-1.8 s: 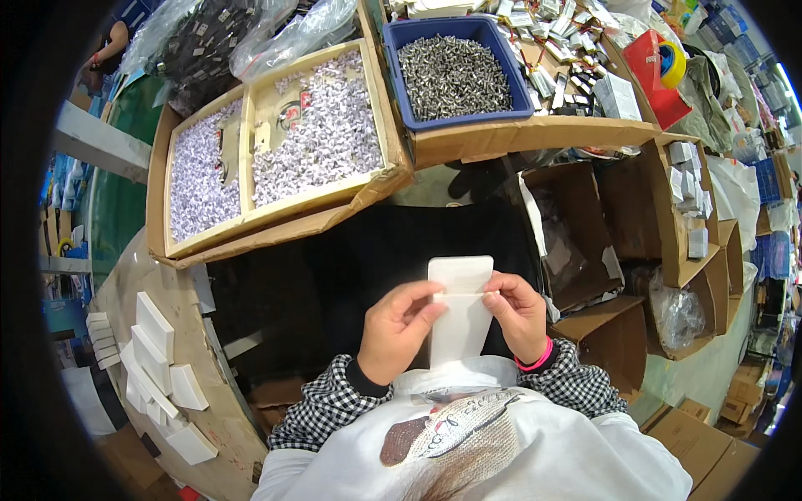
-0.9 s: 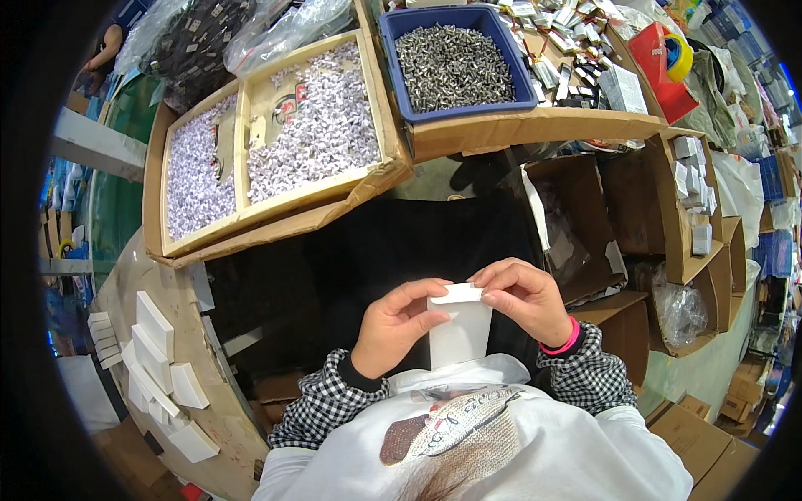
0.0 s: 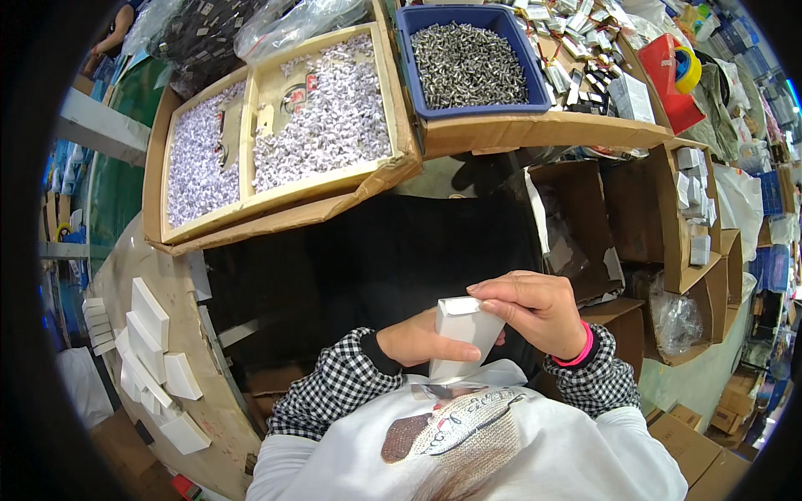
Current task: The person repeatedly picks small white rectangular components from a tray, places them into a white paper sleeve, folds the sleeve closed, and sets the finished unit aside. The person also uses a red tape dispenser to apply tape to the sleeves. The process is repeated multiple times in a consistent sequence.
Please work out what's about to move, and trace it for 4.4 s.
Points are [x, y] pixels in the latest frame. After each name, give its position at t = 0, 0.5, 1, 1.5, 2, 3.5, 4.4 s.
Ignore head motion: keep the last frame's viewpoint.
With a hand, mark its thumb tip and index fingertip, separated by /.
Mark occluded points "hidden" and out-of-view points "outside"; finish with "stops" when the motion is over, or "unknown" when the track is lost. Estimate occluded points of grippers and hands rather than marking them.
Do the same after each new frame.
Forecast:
white paper box: [464, 337] [468, 341] [463, 340] [462, 341] [461, 328] [456, 318] [461, 328]
left hand: [478, 357]/[501, 322] [486, 367]/[503, 333] [477, 356]/[497, 321] [475, 357]/[497, 324] [455, 313]/[444, 272] [444, 286]/[436, 272] [459, 312]/[450, 285]
right hand: [483, 306]/[476, 290] [492, 312]/[483, 299] [483, 327]/[475, 300] [479, 325]/[472, 309] [487, 309]/[486, 281] [702, 103]/[689, 99] [685, 126]/[679, 121]

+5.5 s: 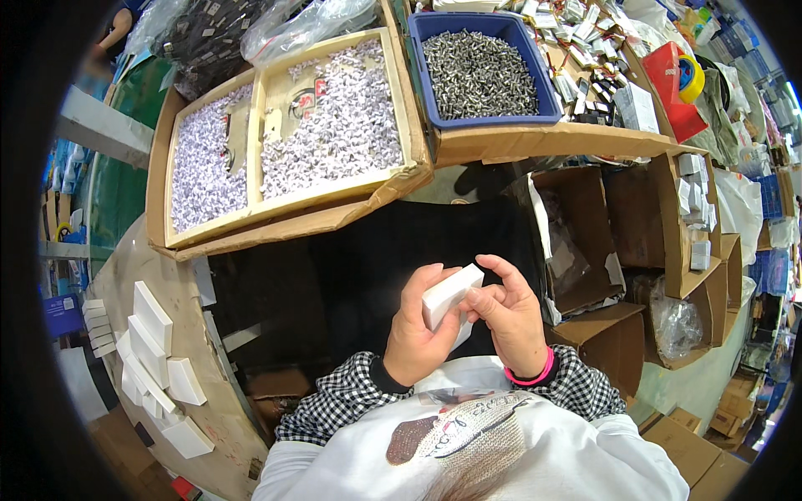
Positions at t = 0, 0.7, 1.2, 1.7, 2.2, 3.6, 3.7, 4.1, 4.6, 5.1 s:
white paper box: [452, 302] [457, 301] [448, 311] [501, 326] [484, 303] [467, 290] stops
folded paper leaflet: hidden hidden hidden hidden [626, 111] [577, 85] [593, 86] [587, 87] [592, 70] [582, 96]
left hand: [454, 311]/[441, 267] [452, 315]/[458, 284] [451, 305]/[443, 279] [480, 358]/[515, 281] [485, 346]/[491, 276] [476, 333]/[473, 266] stops
right hand: [474, 294]/[477, 259] [467, 292]/[474, 264] [458, 334]/[470, 290] [493, 293]/[485, 285] [646, 105]/[633, 94] [567, 88]/[562, 62] [582, 84]/[578, 59] [578, 88]/[577, 68] [589, 64]/[579, 40] [577, 92]/[574, 67]

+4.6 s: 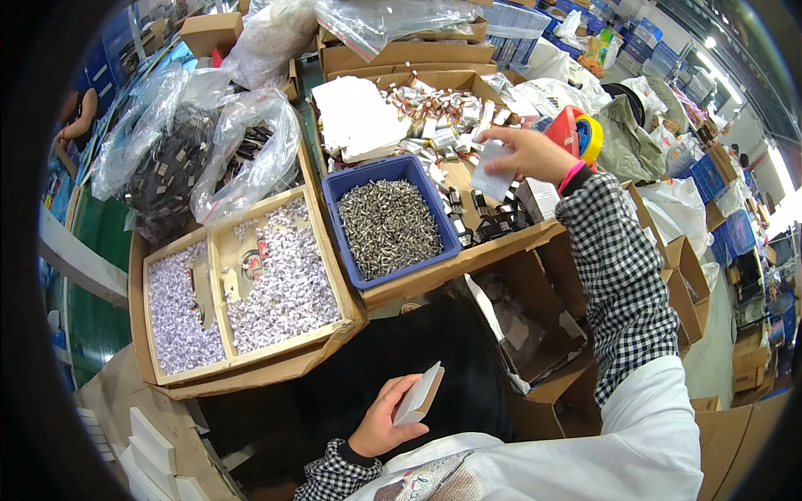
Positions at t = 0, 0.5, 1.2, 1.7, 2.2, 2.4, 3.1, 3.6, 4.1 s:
white paper box: [420, 395] [419, 394] [398, 398] [409, 407] [385, 404] [388, 403] [361, 403] [343, 401] [345, 414]
folded paper leaflet: [494, 170] [489, 198] [483, 196] [401, 379] hidden hidden hidden hidden hidden
right hand: [489, 168]/[478, 143] [483, 197]/[479, 171] [484, 187]/[477, 163] [405, 389]/[391, 374] [379, 379]/[359, 375] [321, 267]/[307, 259] [250, 166]/[250, 168] [288, 264]/[272, 259] [310, 398]/[287, 402]

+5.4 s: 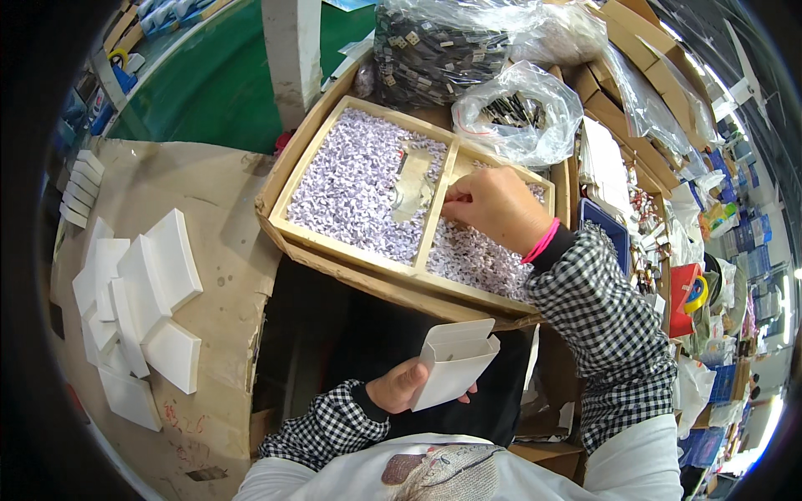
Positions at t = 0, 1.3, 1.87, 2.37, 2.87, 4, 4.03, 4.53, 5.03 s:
white paper box: [452, 368] [502, 387] [510, 384] [516, 392] [478, 412] [481, 421] stops
left hand: [416, 362]/[474, 359] [480, 380]/[517, 372] [492, 372]/[523, 373] [496, 368]/[514, 370] [466, 405]/[475, 385] [473, 410]/[482, 401] [475, 410]/[483, 400] [485, 409]/[491, 398] [482, 423]/[496, 392]
right hand: [448, 209]/[450, 200] [583, 261]/[585, 257] [567, 359]/[567, 349] [551, 391]/[560, 368] [496, 418]/[500, 403] [499, 420]/[500, 408] [500, 420]/[502, 407] [508, 419]/[506, 408] [507, 418]/[507, 407]

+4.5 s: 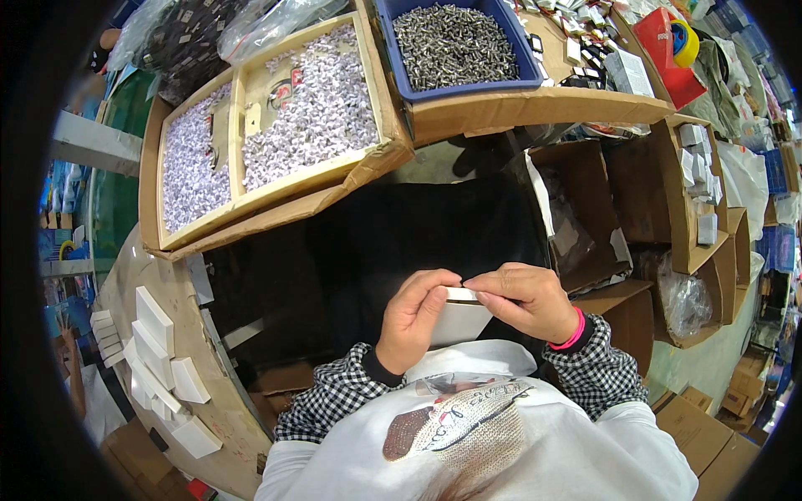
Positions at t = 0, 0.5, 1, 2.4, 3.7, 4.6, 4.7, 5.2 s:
white paper box: [460, 317] [460, 314] [475, 305] [453, 310] [456, 310] [450, 307] stops
left hand: [448, 296]/[454, 278] [464, 312]/[459, 268] [503, 331]/[459, 258] [446, 312]/[439, 270] [449, 299]/[449, 287] [441, 291]/[439, 279] unknown
right hand: [485, 299]/[472, 285] [484, 298]/[475, 283] [483, 290]/[457, 263] [464, 305]/[461, 276] [639, 167]/[632, 160] [706, 83]/[693, 85] [700, 90]/[689, 91] [698, 99]/[686, 93]

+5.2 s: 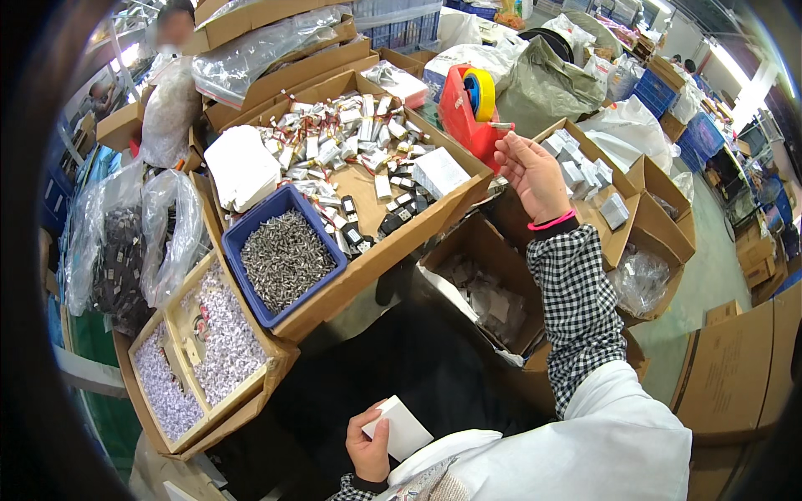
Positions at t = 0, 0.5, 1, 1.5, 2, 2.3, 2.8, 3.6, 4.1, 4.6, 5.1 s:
white paper box: [400, 428] [402, 430] [401, 431] [396, 433] [402, 438] [383, 436] outside hidden hidden hidden hidden
flat white box blank: [241, 165] [241, 165] hidden hidden hidden hidden hidden [238, 164] [239, 144] [307, 411] [322, 443]
left hand: [387, 422]/[379, 414] [394, 425]/[382, 413] [401, 428]/[390, 414] [397, 436]/[380, 414] [391, 428]/[383, 420] [366, 438]/[354, 420] [325, 425]/[335, 410] [328, 417]/[336, 414] [333, 412]/[341, 406] [300, 455]/[273, 384] [303, 468]/[298, 392]
right hand: [515, 135]/[504, 137] [509, 150]/[500, 149] [411, 406]/[404, 383] [399, 421]/[396, 402] [411, 443]/[406, 418] [414, 442]/[404, 422] outside/[222, 497] [276, 162]/[297, 150] [280, 133]/[293, 146] [401, 408]/[407, 402] [412, 446]/[383, 446]

